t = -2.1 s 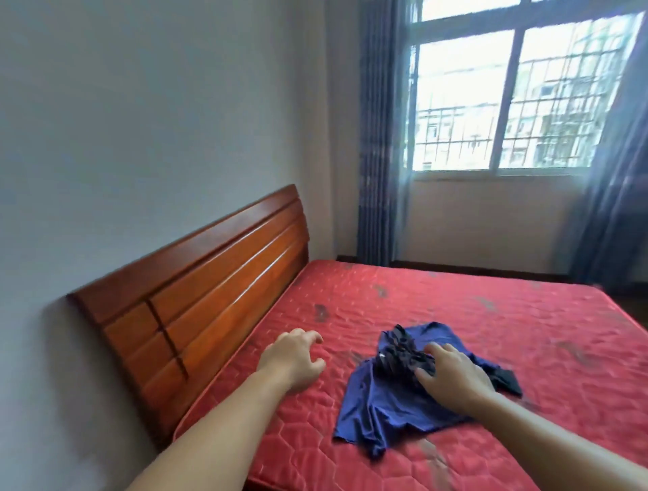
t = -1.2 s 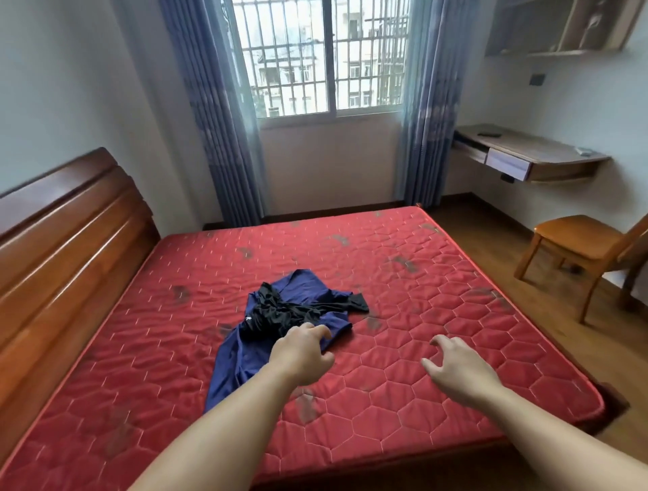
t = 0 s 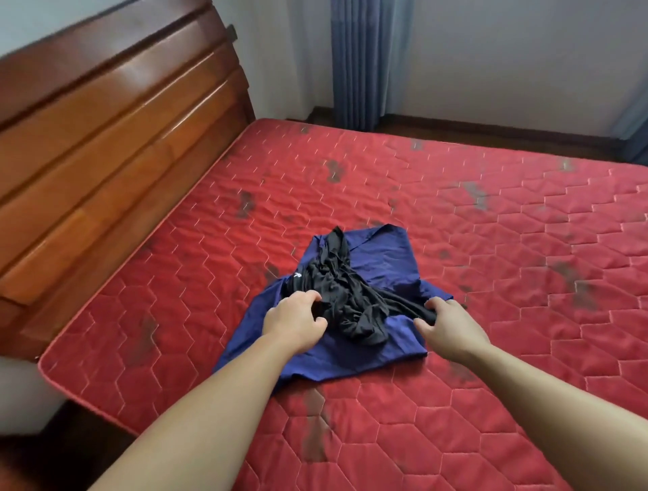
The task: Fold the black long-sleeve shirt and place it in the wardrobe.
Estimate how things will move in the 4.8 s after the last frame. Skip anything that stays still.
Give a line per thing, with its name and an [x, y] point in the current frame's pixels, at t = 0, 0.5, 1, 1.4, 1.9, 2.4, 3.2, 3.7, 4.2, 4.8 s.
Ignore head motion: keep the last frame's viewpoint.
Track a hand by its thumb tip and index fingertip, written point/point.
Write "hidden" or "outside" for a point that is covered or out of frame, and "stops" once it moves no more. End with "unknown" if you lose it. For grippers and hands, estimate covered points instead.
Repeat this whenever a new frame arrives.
black long-sleeve shirt: [349, 294] [349, 294] [340, 294] [373, 301] [469, 245] outside outside outside outside outside
left hand: [318, 314]/[320, 294] [326, 322]/[330, 304] [332, 318]/[335, 313] [347, 282]/[349, 285] [503, 115]/[509, 123] outside unknown
right hand: [414, 318]/[424, 309] [358, 332]/[369, 316] [376, 328]/[370, 330] [441, 297]/[436, 296] [488, 264]/[491, 227] outside unknown

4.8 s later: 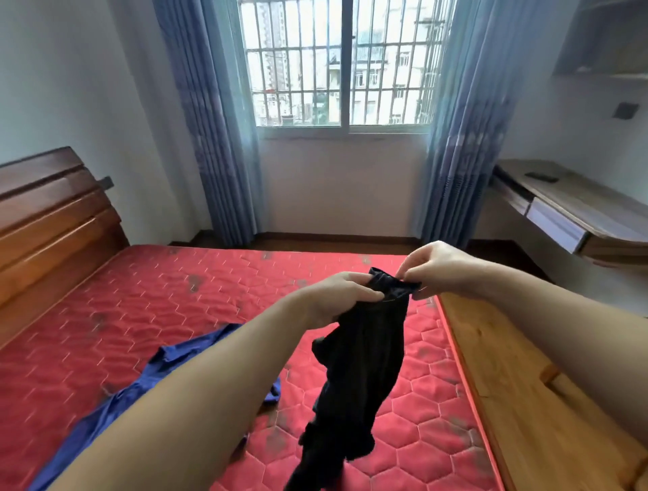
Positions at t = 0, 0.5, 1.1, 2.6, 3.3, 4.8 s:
black long-sleeve shirt: [359, 370] [397, 368] [391, 375] [394, 365] [381, 386] [351, 429]
left hand: [380, 298]/[392, 294] [383, 305]/[379, 310] [344, 306]/[340, 300] [330, 287]/[337, 296] [318, 332]/[314, 335] outside
right hand: [405, 279]/[396, 280] [461, 261]/[445, 268] [489, 251]/[452, 254] [484, 276]/[473, 289] [444, 332]/[451, 335] outside

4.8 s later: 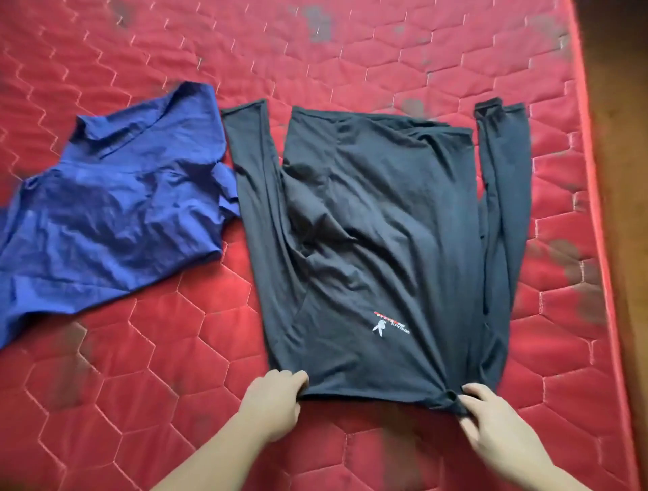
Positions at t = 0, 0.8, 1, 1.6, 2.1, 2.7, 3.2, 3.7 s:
black long-sleeve shirt: [383, 253] [372, 267] [373, 268] [376, 266] [392, 245] [579, 147] outside hidden
left hand: [295, 398]/[304, 383] [303, 368]/[285, 361] [277, 369]/[275, 372] [319, 401]/[320, 390] [290, 322]/[300, 312] [206, 315]/[194, 344] unknown
right hand: [452, 417]/[443, 407] [434, 391]/[438, 392] [456, 385]/[454, 374] [438, 421]/[474, 372] [541, 358]/[529, 353] outside unknown

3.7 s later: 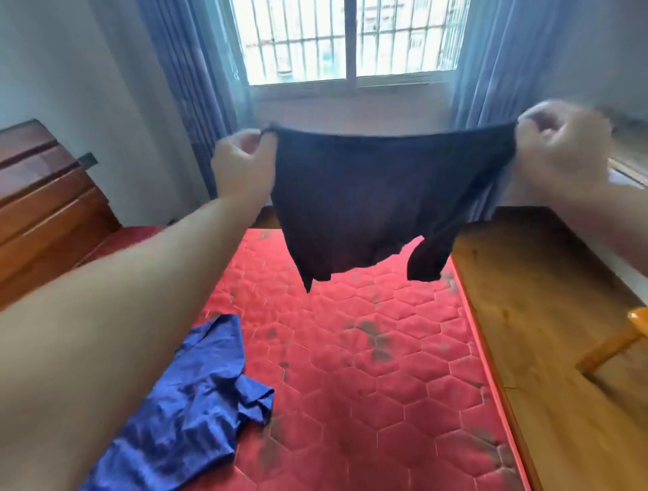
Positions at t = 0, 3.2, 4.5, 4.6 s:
black long-sleeve shirt: [375, 197] hidden [359, 444] [363, 450]

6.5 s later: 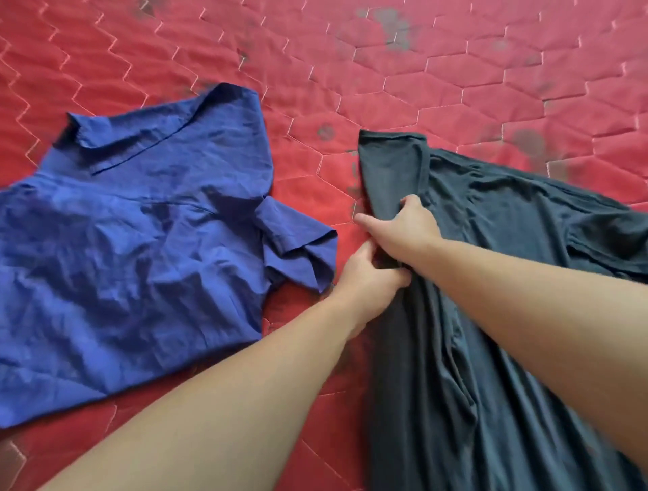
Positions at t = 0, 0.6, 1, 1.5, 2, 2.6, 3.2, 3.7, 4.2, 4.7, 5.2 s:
black long-sleeve shirt: [496, 344] [532, 333] [533, 337] [520, 320] [515, 305] [530, 372] [562, 439] [581, 456] [568, 445] [563, 431] [579, 473]
left hand: [405, 278]/[405, 243] [474, 342]/[485, 286] [424, 270]/[434, 248] [427, 228]/[417, 236] [413, 222]/[399, 230] [402, 298]/[388, 280] [421, 405]/[412, 427] [439, 424]/[435, 459] [445, 428]/[444, 437] [382, 370]/[375, 385] [413, 462]/[408, 482]
right hand: [362, 215]/[396, 209] [427, 206]/[427, 205] [457, 169]/[488, 172] [450, 155]/[438, 160] [452, 184]/[451, 165] [425, 429]/[402, 402] [483, 463]/[488, 470] outside/[427, 449] [452, 471]/[422, 463] [465, 434]/[476, 466] outside

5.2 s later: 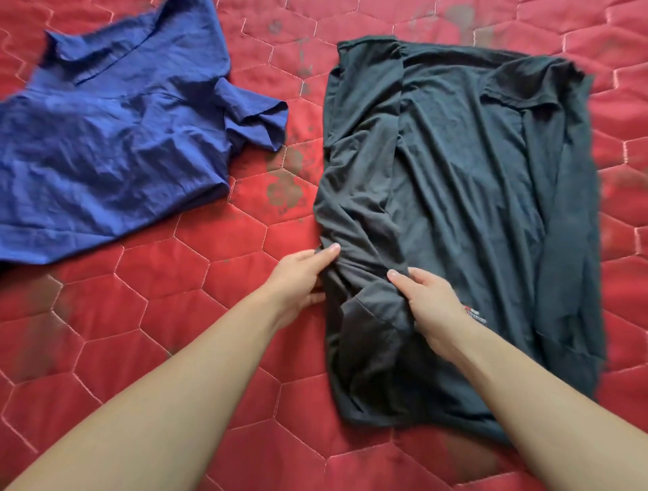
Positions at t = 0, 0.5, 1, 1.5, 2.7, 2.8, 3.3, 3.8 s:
black long-sleeve shirt: [458, 228] [461, 247] [451, 290] [450, 301] [480, 305] [482, 321] [485, 343] [470, 250]
left hand: [343, 246]/[340, 260] [386, 440]/[384, 395] [332, 484]/[345, 482] outside/[404, 479] [339, 417]/[339, 427] [352, 438]/[349, 451] [376, 315]/[370, 317] [388, 142]/[377, 151]
right hand: [382, 271]/[374, 278] [517, 459]/[511, 396] outside/[531, 487] [528, 452]/[535, 471] outside outside outside [605, 191]/[578, 201]

